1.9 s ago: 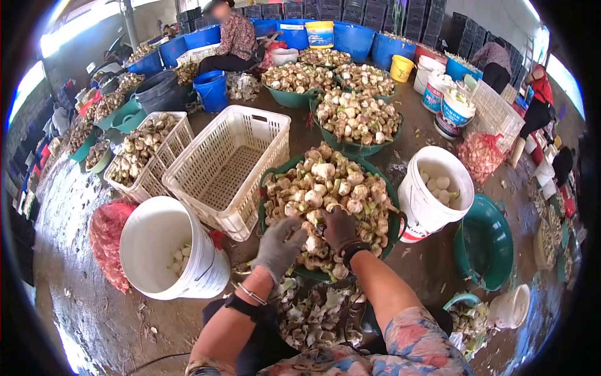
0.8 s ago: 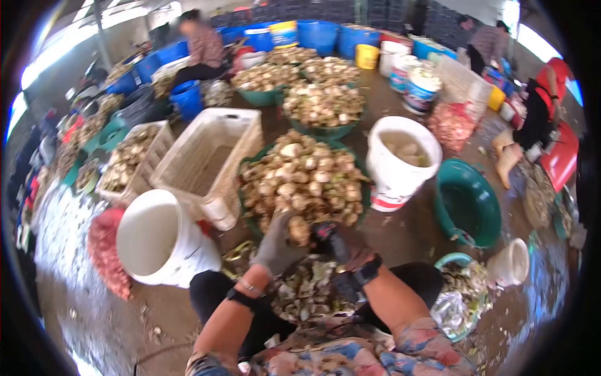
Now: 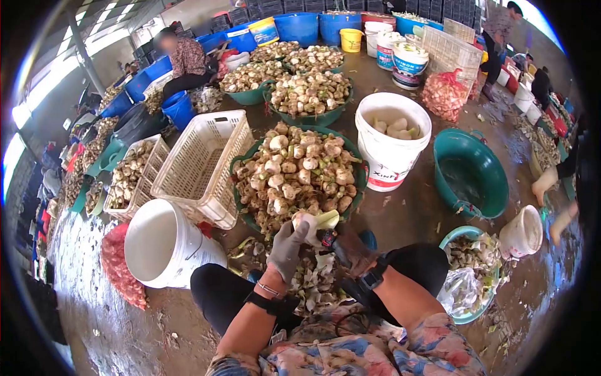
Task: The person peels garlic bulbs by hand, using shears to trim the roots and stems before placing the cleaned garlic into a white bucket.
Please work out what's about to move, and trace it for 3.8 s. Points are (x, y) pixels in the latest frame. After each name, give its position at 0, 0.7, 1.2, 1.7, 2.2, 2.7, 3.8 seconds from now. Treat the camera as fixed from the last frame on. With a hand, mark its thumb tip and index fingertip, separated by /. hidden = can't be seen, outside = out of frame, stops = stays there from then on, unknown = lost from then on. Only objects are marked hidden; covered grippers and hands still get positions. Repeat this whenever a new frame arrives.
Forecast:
small dark shears: (327, 240) (327, 243) (317, 245) (308, 247) (299, 249) (318, 196) hidden
garlic bulb: (305, 224) (301, 243) (276, 221) (259, 220) (278, 218) (306, 188) hidden
left hand: (305, 223)/(309, 219) (296, 233)/(302, 227) (274, 216)/(279, 207) (242, 215)/(259, 207) (260, 206)/(280, 203) (288, 194)/(287, 186) (271, 185)/(274, 183)
right hand: (321, 231)/(313, 223) (322, 237)/(316, 234) (321, 276)/(321, 270) (327, 258)/(330, 249) (289, 247)/(286, 242) (308, 191)/(305, 185) (336, 248)/(344, 251)

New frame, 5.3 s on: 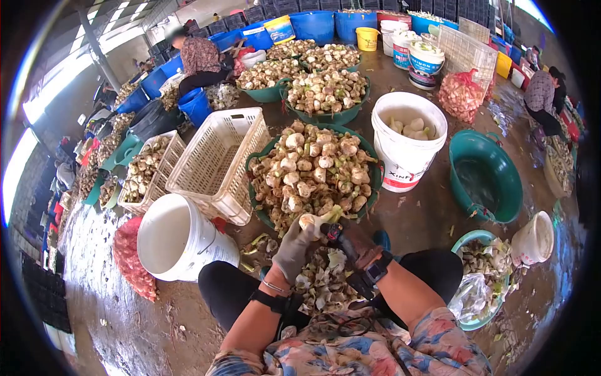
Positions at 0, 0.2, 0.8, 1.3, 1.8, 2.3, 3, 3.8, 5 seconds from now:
small dark shears: (332, 231) (329, 233) (322, 236) (316, 238) (321, 237) (324, 233) (319, 239) (332, 215) (327, 241)
garlic bulb: (309, 224) (306, 222) (308, 234) (300, 221) (306, 224) (309, 223) (311, 225) (212, 168) hidden
garlic bulb: hidden hidden hidden hidden hidden hidden hidden (313, 216) (302, 233)
left hand: (309, 223)/(315, 219) (300, 216)/(304, 212) (299, 222)/(307, 217) (298, 213)/(305, 206) (289, 213)/(296, 211) (293, 215)/(293, 212) (294, 225)/(295, 221) (317, 224)/(304, 204) (312, 234)/(312, 228)
right hand: (326, 225)/(320, 224) (325, 228)/(321, 225) (335, 248)/(337, 242) (309, 236)/(306, 229) (316, 235)/(320, 226) (318, 229)/(322, 224) (316, 237)/(320, 228) (331, 214)/(327, 214) (320, 238)/(316, 228)

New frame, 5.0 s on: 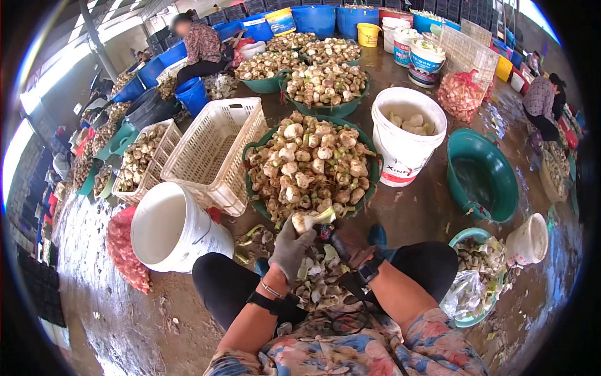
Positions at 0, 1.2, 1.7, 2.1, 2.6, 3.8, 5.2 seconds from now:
small dark shears: (327, 232) (311, 229) (310, 222) (311, 224) (320, 228) (327, 227) (322, 241)
garlic bulb: (301, 223) (295, 212) (303, 204) (302, 208) (227, 156) hidden hidden
left hand: (312, 224)/(311, 218) (289, 204)/(303, 200) (293, 200)/(299, 199) (291, 206)/(290, 204) (215, 164)/(235, 159) (316, 229)/(306, 214) (282, 212)/(295, 207)
right hand: (320, 228)/(315, 218) (305, 228)/(304, 215) (304, 220)/(306, 213) (308, 226)/(311, 216) (319, 228)/(324, 214) (323, 222)/(322, 220) (313, 245)/(308, 236)

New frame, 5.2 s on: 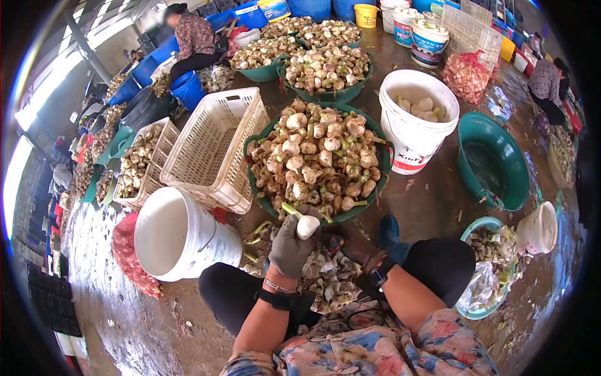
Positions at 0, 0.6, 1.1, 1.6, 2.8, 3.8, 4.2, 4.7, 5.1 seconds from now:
small dark shears: (334, 243) (334, 230) (341, 227) (340, 212) (344, 225) (341, 238) (340, 220) (338, 202) (348, 187)
garlic bulb: (307, 226) (321, 219) (318, 219) (233, 153) hidden hidden hidden hidden hidden
garlic bulb: hidden hidden hidden hidden (324, 226) (320, 231) (313, 217) (274, 172) hidden
left hand: (290, 216)/(304, 210) (312, 215)/(321, 207) (312, 217)/(320, 206) (225, 161)/(243, 150) (332, 238)/(320, 215) (325, 228)/(323, 220) (300, 209)/(316, 202) (260, 172)/(274, 167) (312, 185)/(307, 177)
right hand: (325, 249)/(319, 239) (332, 228)/(331, 219) (336, 227)/(331, 222) (345, 212)/(347, 203) (339, 221)/(335, 220) (337, 232)/(331, 225) (324, 275)/(323, 264) (337, 202)/(339, 198) (346, 189)/(346, 187)

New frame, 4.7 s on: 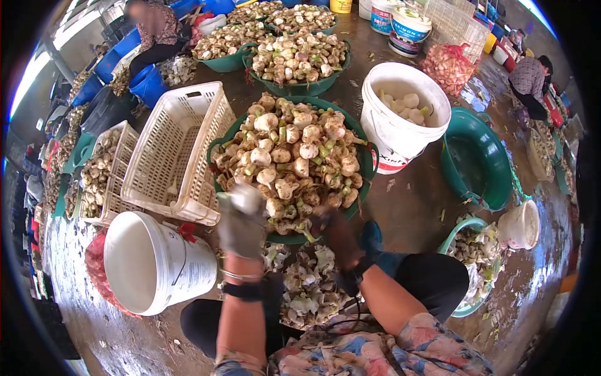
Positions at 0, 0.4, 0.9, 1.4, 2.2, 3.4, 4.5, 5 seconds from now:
small dark shears: (319, 222) (329, 202) (322, 239) (320, 259) hidden (324, 247) (334, 221) (315, 246)
garlic bulb: hidden hidden (300, 239) (285, 256) (303, 257) (307, 247) hidden hidden
garlic bulb: hidden hidden hidden hidden hidden hidden (305, 233) (297, 252)
left hand: (228, 200)/(244, 191) (290, 209)/(283, 197) (310, 250)/(299, 226) (291, 250)/(286, 242) (292, 246)/(305, 237) (303, 243)/(310, 231) (310, 245)/(299, 221) (305, 260)/(299, 240)
right hand: (319, 223)/(320, 217) (328, 206)/(326, 202) (316, 236)/(310, 234) (324, 254)/(314, 244) (310, 265)/(307, 255) (321, 246)/(318, 238) (326, 224)/(321, 221) (312, 242)/(307, 242)

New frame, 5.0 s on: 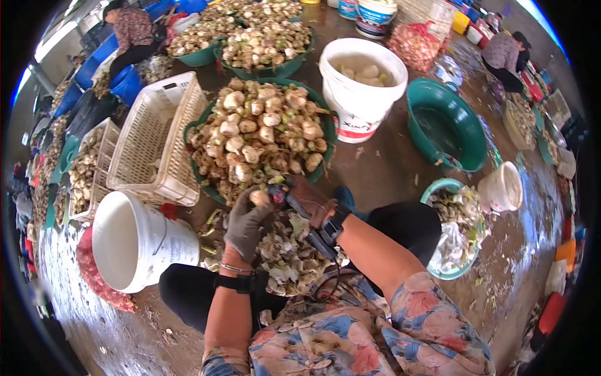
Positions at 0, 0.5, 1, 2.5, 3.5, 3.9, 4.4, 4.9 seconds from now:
small dark shears: (277, 194) (289, 184) (293, 210) (293, 181) (282, 186) (291, 189) (298, 191) (251, 197)
garlic bulb: (259, 198) (262, 180) (266, 210) hidden hidden hidden hidden hidden
garlic bulb: hidden hidden hidden hidden (262, 195) (263, 196) (270, 187) (210, 185)
left hand: (266, 204)/(261, 189) (256, 179)/(274, 179) (268, 204)/(272, 193) (275, 187)/(276, 189) (276, 200)/(263, 179) (249, 190)/(271, 186) (266, 186)/(262, 171) (200, 176)/(205, 165)
right hand: (273, 189)/(269, 191) (282, 182)/(274, 179) (288, 205)/(281, 199) (296, 179)/(300, 179) (276, 184)/(276, 184) (288, 193)/(285, 185) (287, 195)/(279, 188) (262, 193)/(252, 169)

